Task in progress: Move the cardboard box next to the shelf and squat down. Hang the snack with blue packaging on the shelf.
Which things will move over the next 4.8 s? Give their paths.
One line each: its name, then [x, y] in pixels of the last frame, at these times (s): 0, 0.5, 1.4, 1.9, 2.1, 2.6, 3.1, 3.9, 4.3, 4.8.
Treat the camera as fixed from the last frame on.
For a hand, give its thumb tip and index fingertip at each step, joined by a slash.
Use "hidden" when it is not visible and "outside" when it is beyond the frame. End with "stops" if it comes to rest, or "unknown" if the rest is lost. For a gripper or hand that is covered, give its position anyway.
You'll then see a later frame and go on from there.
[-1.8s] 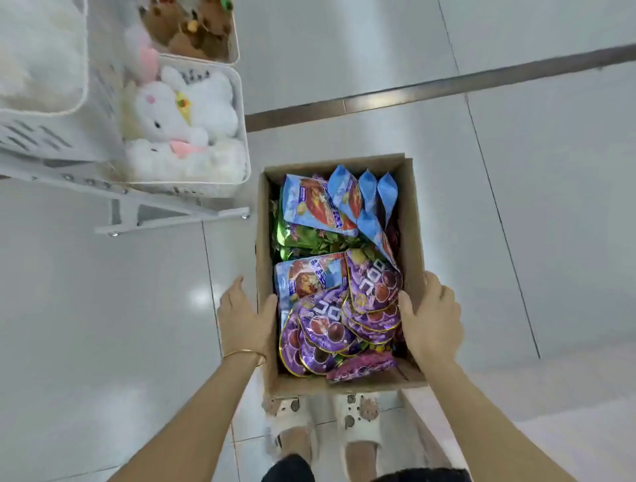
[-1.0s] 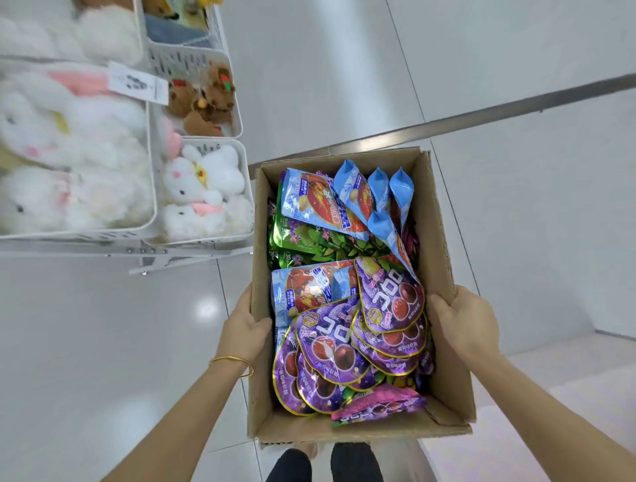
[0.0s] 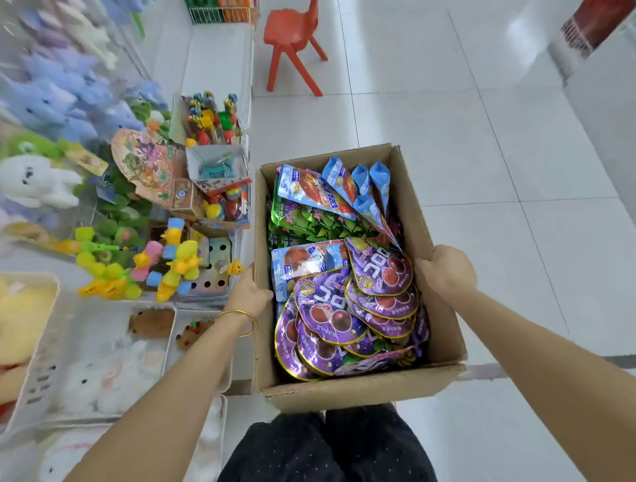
cardboard box of snacks: [350, 278] [323, 91] outside [209, 22] [211, 37] [217, 48] stops
blue and red snack pouch: [312, 191] [312, 191] [312, 191] [312, 191] [312, 191] [312, 191] [312, 191] [312, 191] outside outside
left hand: [271, 293]/[259, 269] [270, 78]/[254, 79] outside outside/[171, 1] [178, 17]/[174, 16] [184, 33]/[177, 32] outside [197, 6]/[193, 7] [204, 7]/[201, 7] outside
right hand: [424, 259]/[431, 266] [374, 35]/[380, 38] outside outside/[235, 5] [234, 15]/[237, 21] [233, 25]/[238, 29] outside outside outside outside

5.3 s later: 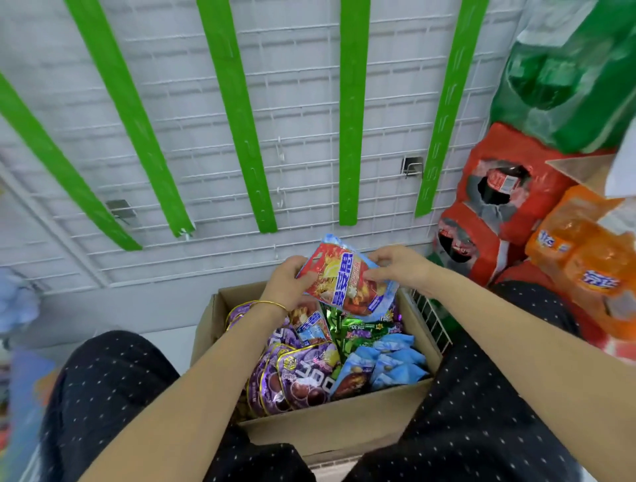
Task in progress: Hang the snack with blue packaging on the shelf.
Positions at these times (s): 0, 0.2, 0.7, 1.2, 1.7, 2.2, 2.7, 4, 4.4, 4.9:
blue and red snack pouch: [346, 280] [338, 284] [348, 271] [427, 230] [450, 209] [451, 208] [447, 208] [422, 202] stops
blue and red snack pouch: [353, 376] [353, 376] [353, 376] [353, 376] [353, 376] [353, 376] [353, 376] [353, 376] [353, 376] [347, 338]
left hand: [315, 274]/[316, 271] [319, 263]/[322, 257] [333, 256]/[331, 249] [404, 188]/[395, 177] [442, 149]/[434, 143] [457, 138]/[441, 127] [446, 143]/[441, 156] [395, 194]/[398, 174] [366, 317]/[362, 315] [346, 304]/[343, 303]
right hand: [364, 276]/[364, 272] [351, 274]/[348, 266] [352, 261]/[348, 256] [422, 213]/[429, 211] [439, 196]/[463, 178] [449, 189]/[459, 180] [448, 189]/[450, 175] [443, 238]/[436, 223] [382, 319]/[377, 315] [356, 315]/[351, 299]

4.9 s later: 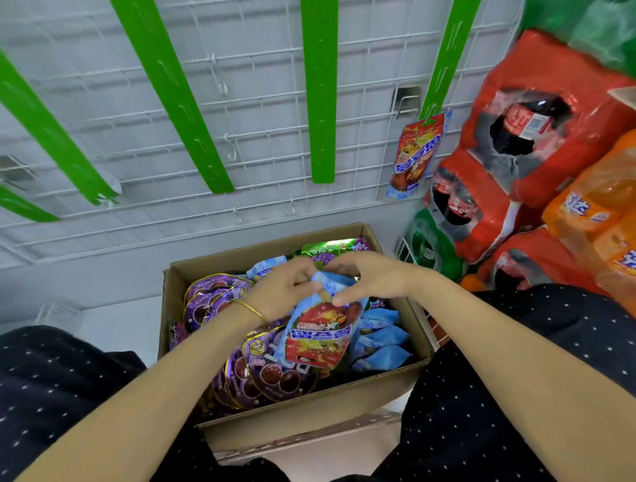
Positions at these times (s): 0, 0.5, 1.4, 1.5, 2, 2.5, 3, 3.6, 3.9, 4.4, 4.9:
blue and red snack pouch: [320, 323] [372, 191] [473, 122] [478, 114] [462, 123] [447, 125] stops
blue and red snack pouch: [378, 319] [378, 319] [378, 319] [378, 319] [378, 319] [378, 319] [378, 319] [339, 245] [374, 197] [457, 108] [458, 96]
left hand: [319, 285]/[314, 285] [357, 177]/[360, 174] [469, 50]/[455, 52] [464, 53]/[450, 55] [456, 56]/[441, 67] [420, 93]/[419, 70] [323, 264]/[328, 254] [319, 232]/[312, 227] [366, 175]/[361, 177] [477, 1]/outside outside/[463, 27]
right hand: [330, 299]/[326, 276] [393, 179]/[416, 140] [474, 99]/[476, 92] [478, 96]/[476, 85] [466, 98]/[466, 76] [464, 149]/[470, 127] [352, 318]/[353, 308] [382, 211]/[386, 211] [384, 169]/[382, 162] [492, 61]/[493, 37] [496, 43]/[496, 15]

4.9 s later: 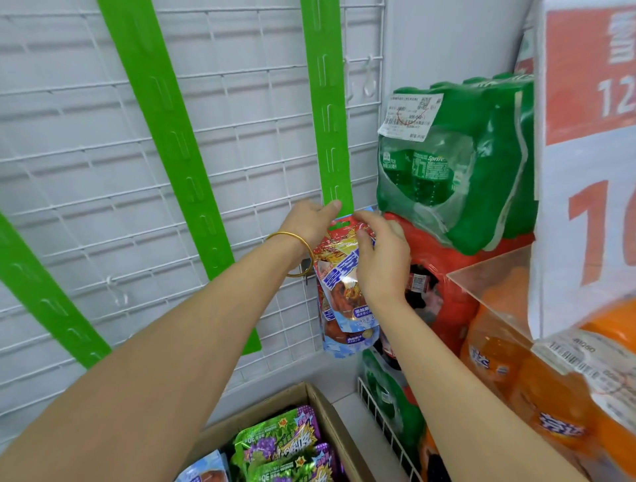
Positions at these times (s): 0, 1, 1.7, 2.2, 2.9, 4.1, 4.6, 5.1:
blue and red snack pouch: [346, 270] [332, 298] stops
blue and red snack pouch: outside outside [278, 458] [307, 344] [348, 248] [341, 247] [350, 238] [350, 238]
left hand: [340, 199]/[331, 224] outside/[263, 466] [235, 480]/[233, 466] [288, 348]/[281, 345] [330, 173]/[325, 193] [307, 228]/[304, 200] [214, 466]/[223, 444] outside
right hand: [363, 228]/[356, 209] outside [302, 418]/[302, 420] [302, 335]/[317, 305] [352, 212]/[350, 193] [369, 237]/[361, 205] [299, 463]/[283, 457] outside

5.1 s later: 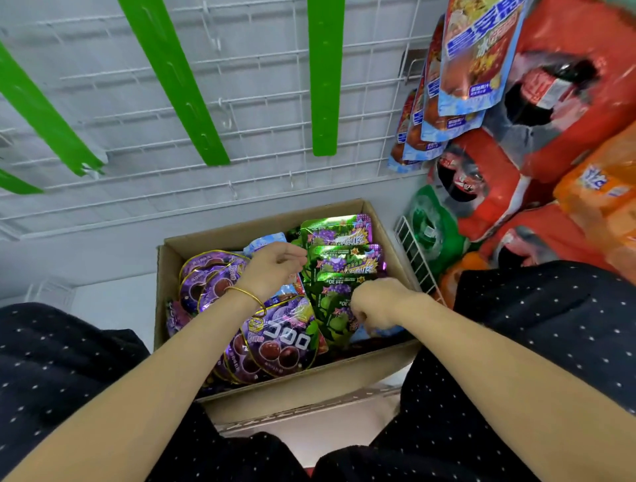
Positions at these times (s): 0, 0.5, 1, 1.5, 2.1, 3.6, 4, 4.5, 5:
blue and red snack pouch: [378, 331] [350, 229] [485, 72] outside outside [489, 44] stops
blue and red snack pouch: [270, 253] [270, 253] [270, 253] hidden hidden [266, 262] [279, 215] [478, 65] outside
left hand: [296, 260]/[305, 253] [311, 213]/[315, 209] outside outside outside [280, 292]/[275, 287] [235, 212]/[224, 215] [416, 84]/[415, 82] outside
right hand: [371, 324]/[371, 324] [387, 208]/[387, 205] [504, 12]/outside outside outside [312, 263]/[305, 258] [319, 222]/[331, 206] [505, 39]/[521, 14] outside

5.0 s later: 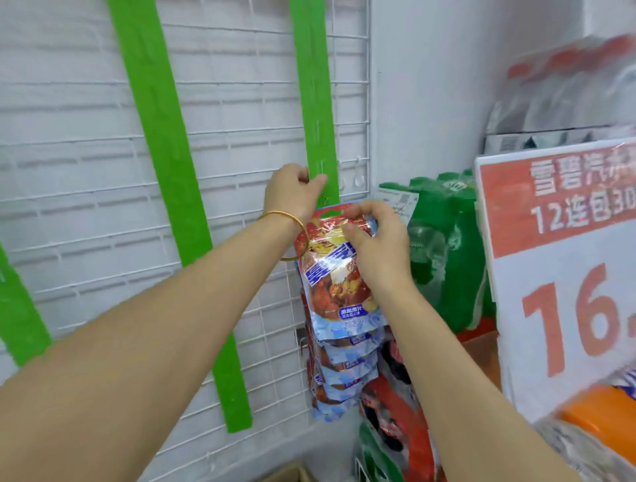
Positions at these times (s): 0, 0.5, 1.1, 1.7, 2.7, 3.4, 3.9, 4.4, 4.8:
blue and red snack pouch: [341, 270] [332, 258] [321, 278] stops
blue and red snack pouch: outside outside outside outside [320, 342] [335, 216] [327, 225] [332, 239] [323, 235]
left hand: [325, 173]/[318, 187] [321, 169]/[314, 191] [194, 409]/[204, 382] outside [288, 290]/[286, 287] [330, 144]/[323, 154] [326, 141]/[317, 153] [307, 198]/[309, 172] [202, 451]/[201, 410]
right hand: [347, 223]/[346, 212] [340, 212]/[334, 199] [272, 429]/[252, 406] outside [340, 292]/[355, 265] [356, 169]/[336, 155] [344, 172]/[325, 165] [347, 191]/[341, 186] [259, 425]/[240, 418]

